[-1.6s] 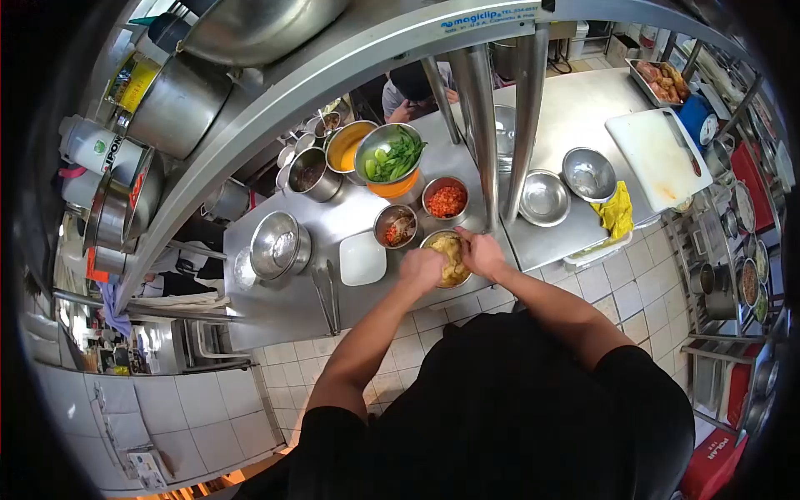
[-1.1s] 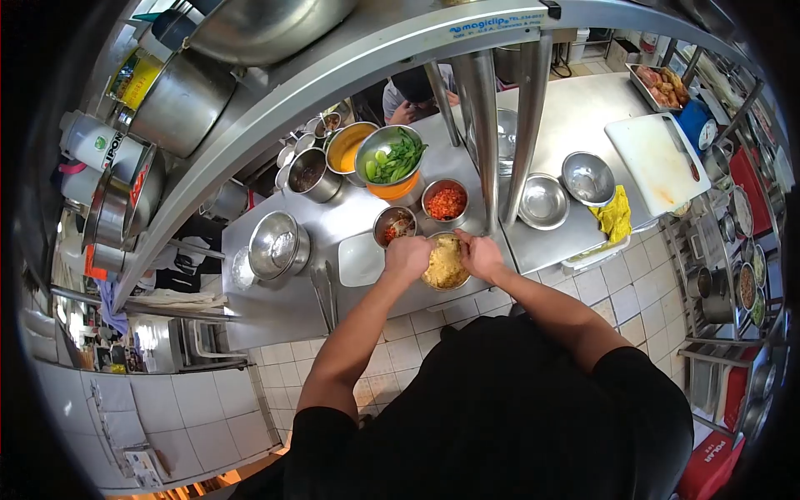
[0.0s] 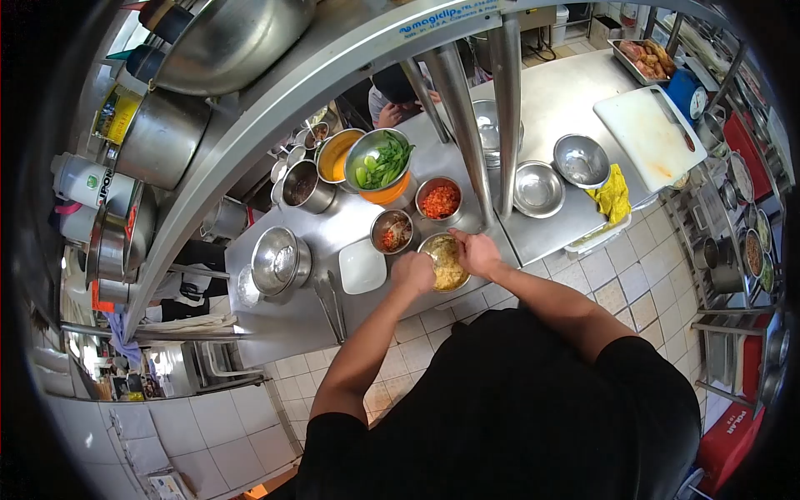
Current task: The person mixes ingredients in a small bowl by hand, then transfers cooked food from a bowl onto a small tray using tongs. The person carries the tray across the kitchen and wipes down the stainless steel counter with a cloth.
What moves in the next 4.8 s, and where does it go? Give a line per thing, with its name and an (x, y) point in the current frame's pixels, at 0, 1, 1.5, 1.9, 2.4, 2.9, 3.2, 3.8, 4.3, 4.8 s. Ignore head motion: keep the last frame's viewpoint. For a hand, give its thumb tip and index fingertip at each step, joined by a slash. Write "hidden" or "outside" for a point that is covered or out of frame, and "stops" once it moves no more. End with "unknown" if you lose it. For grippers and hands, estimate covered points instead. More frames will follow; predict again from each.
right hand: (463, 245)/(454, 232) (463, 244)/(454, 233) (462, 243)/(453, 233) (469, 246)/(472, 229) (470, 243)/(461, 222) (465, 247)/(453, 225) (474, 249)/(469, 234) (467, 241)/(458, 226) (473, 243)/(475, 233) (474, 239)/(471, 218)

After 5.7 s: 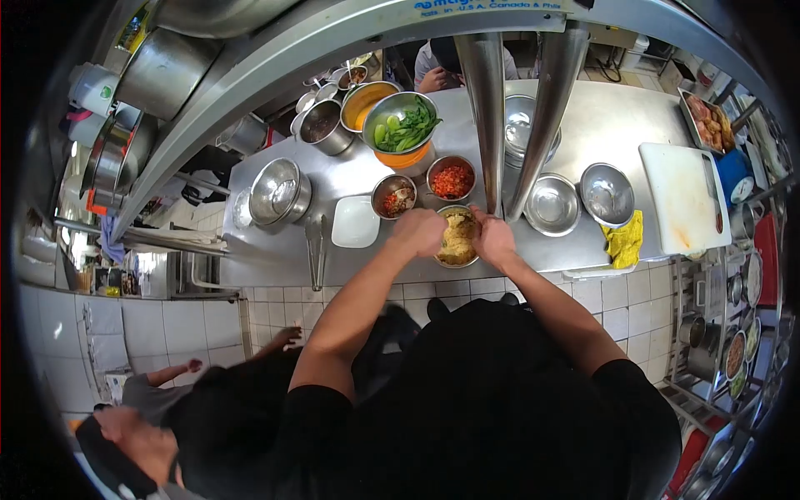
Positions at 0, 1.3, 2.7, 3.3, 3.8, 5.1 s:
left hand: (430, 241)/(435, 237) (435, 242)/(438, 240) (442, 242)/(443, 238) (462, 242)/(462, 238) (443, 249)/(445, 247) (432, 246)/(432, 244)

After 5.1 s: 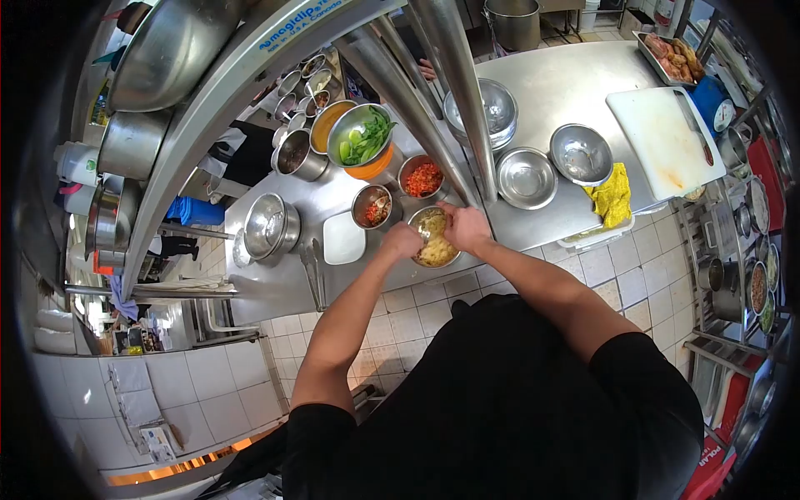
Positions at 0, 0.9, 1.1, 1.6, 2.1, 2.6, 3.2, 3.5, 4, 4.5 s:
left hand: (416, 246)/(417, 245) (425, 244)/(428, 244) (432, 257)/(434, 254) (417, 241)/(418, 240) (432, 242)/(433, 238) (424, 250)/(425, 248) (439, 246)/(438, 245) (430, 248)/(431, 244) (434, 255)/(437, 249) (431, 239)/(431, 238)

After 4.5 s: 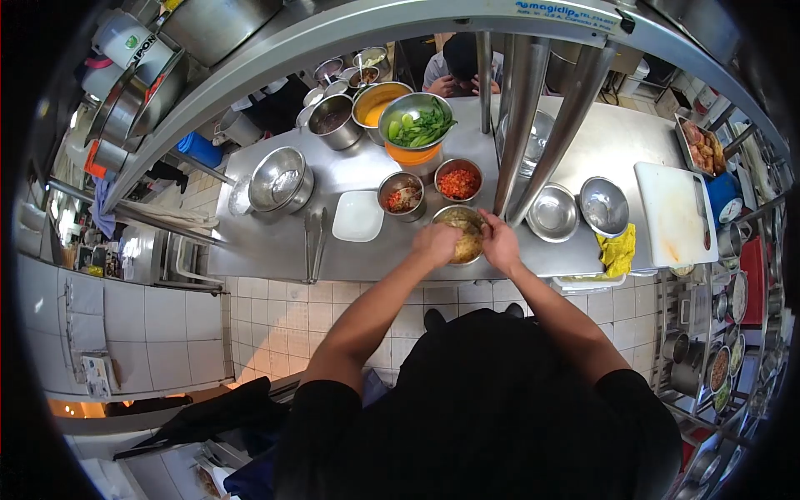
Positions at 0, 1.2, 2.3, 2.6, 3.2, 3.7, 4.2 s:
small steel bowl of yellow mash: (459, 235) (463, 237) (461, 246) (467, 245) (472, 245) stops
left hand: (455, 241)/(454, 241) (450, 242)/(451, 238) (450, 238)/(454, 234) (448, 240)/(450, 234) (467, 254)/(471, 252) (463, 244)/(466, 239) (475, 258)/(479, 254)
right hand: (488, 227)/(483, 211) (493, 236)/(492, 219) (490, 239)/(488, 219) (494, 246)/(492, 229) (500, 243)/(503, 228) (502, 249)/(498, 237) (503, 254)/(502, 236)

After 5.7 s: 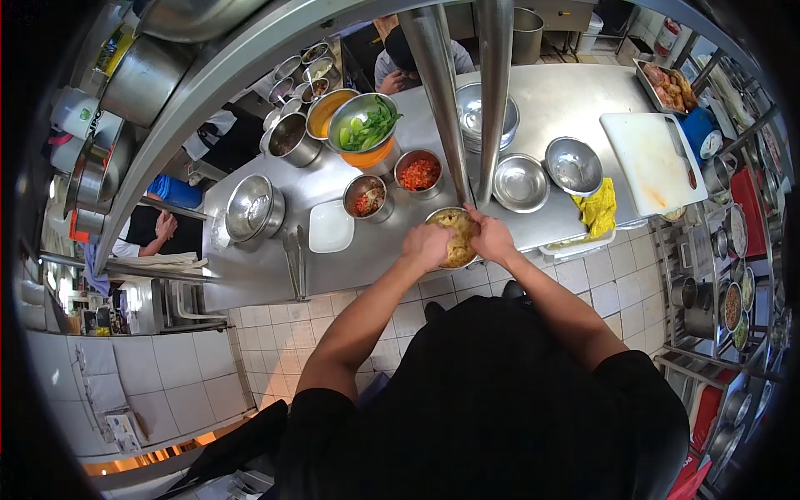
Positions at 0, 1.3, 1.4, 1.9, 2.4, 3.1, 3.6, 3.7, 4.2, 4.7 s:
left hand: (444, 245)/(447, 240) (420, 266)/(418, 263) (421, 268)/(419, 264) (426, 264)/(429, 260) (440, 241)/(439, 237) (427, 238)/(427, 238) (442, 256)/(442, 254) (447, 257)/(445, 257) (432, 238)/(433, 236) (428, 239)/(429, 240)

